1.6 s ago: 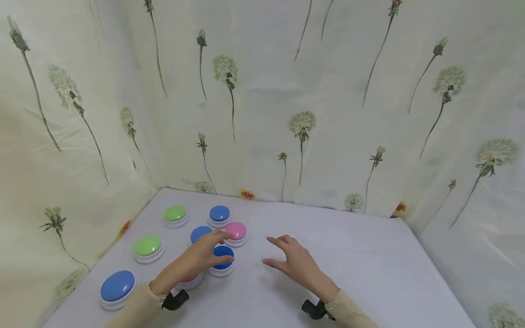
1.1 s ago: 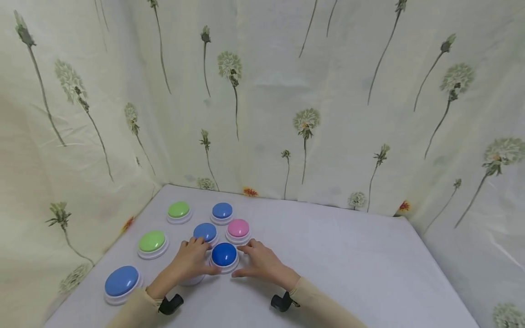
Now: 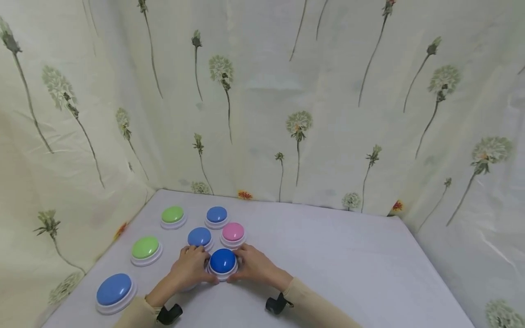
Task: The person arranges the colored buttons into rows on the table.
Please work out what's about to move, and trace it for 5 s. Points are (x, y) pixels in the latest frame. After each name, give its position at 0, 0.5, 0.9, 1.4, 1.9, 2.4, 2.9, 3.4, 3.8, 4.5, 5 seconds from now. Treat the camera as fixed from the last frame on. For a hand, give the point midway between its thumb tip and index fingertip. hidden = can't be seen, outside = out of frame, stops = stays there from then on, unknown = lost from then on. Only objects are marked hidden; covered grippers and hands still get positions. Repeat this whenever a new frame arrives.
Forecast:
dark blue button: (222, 263) (236, 260) (251, 257) (268, 250) (275, 239) (275, 234) stops
left hand: (227, 267) (240, 264) (255, 260) (270, 255) (277, 242) (277, 239) (278, 239) (279, 240) (275, 234) (267, 246) (246, 247)
right hand: (239, 261) (252, 260) (268, 258) (283, 252) (291, 240) (289, 236) (290, 237) (289, 237) (289, 232) (280, 239) (274, 247)

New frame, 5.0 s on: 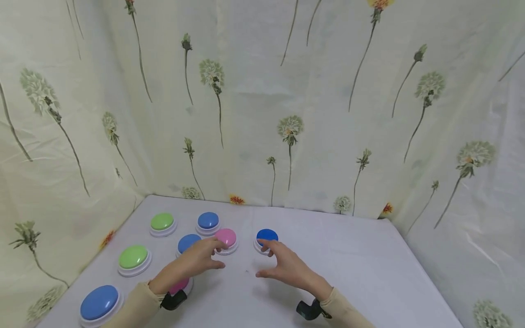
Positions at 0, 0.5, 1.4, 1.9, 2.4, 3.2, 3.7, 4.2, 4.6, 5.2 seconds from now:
light pink button: (226, 240) (226, 240) (225, 240) (225, 239) (225, 239) (249, 241) (270, 257) (286, 267) (296, 267) (299, 267)
left hand: (238, 253) (227, 244) (229, 241) (230, 244) (231, 243) (253, 245) (274, 262) (290, 271) (297, 273) (301, 273)
right hand: (268, 253) (263, 248) (240, 240) (240, 241) (240, 240) (264, 243) (285, 258) (300, 269) (309, 269) (313, 269)

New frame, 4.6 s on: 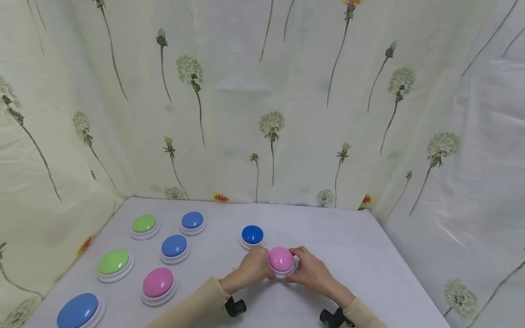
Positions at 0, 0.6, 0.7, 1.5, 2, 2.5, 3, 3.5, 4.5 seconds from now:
light pink button: (281, 261) (285, 261) (284, 260) (287, 253) (286, 247) (286, 240) stops
left hand: (283, 266) (287, 266) (287, 266) (287, 263) (290, 260) (290, 253) (291, 253) (290, 259) (254, 296)
right hand: (294, 261) (298, 261) (298, 261) (303, 255) (303, 251) (303, 243) (303, 242) (304, 242) (253, 276)

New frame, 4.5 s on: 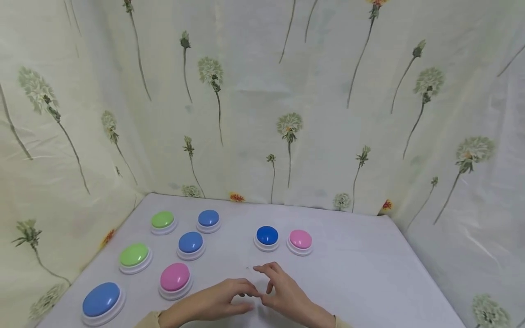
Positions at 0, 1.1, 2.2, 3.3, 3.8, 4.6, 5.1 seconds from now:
magenta pink button: (175, 279) (175, 279) (175, 279) (210, 269) (240, 268) (298, 276) (321, 275)
left hand: (268, 297) (187, 275) (183, 279) (218, 269) (247, 268) (303, 277) (325, 277)
right hand: (267, 277) (215, 278) (196, 276) (229, 267) (258, 266) (314, 276) (337, 275)

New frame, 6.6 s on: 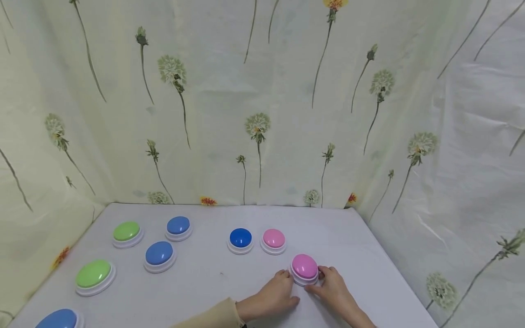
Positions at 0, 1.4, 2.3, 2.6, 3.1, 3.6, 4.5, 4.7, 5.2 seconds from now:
magenta pink button: (304, 269) (307, 242) stops
left hand: (305, 282) (311, 262) (250, 303) (217, 316) (176, 298) (157, 267) (166, 254) stops
right hand: (320, 274) (323, 252) (254, 286) (230, 293) (211, 281) (197, 262) (180, 253) stops

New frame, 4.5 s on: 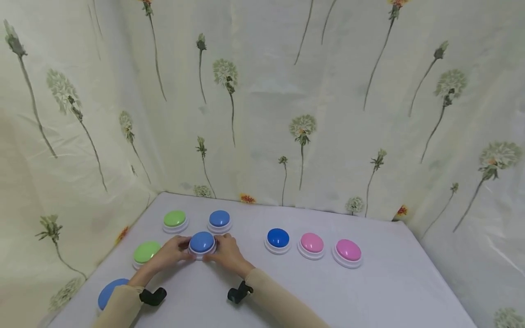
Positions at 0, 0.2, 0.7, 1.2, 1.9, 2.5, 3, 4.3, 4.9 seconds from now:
light blue button: (202, 243) (201, 244) (204, 245) (216, 247) (267, 268) (326, 294) (360, 302) (388, 292) (388, 272)
left hand: (208, 245) (209, 245) (210, 246) (223, 248) (271, 266) (325, 291) (358, 300) (384, 297) (395, 294)
right hand: (221, 245) (221, 245) (222, 245) (234, 248) (283, 268) (341, 297) (376, 308) (406, 299) (407, 278)

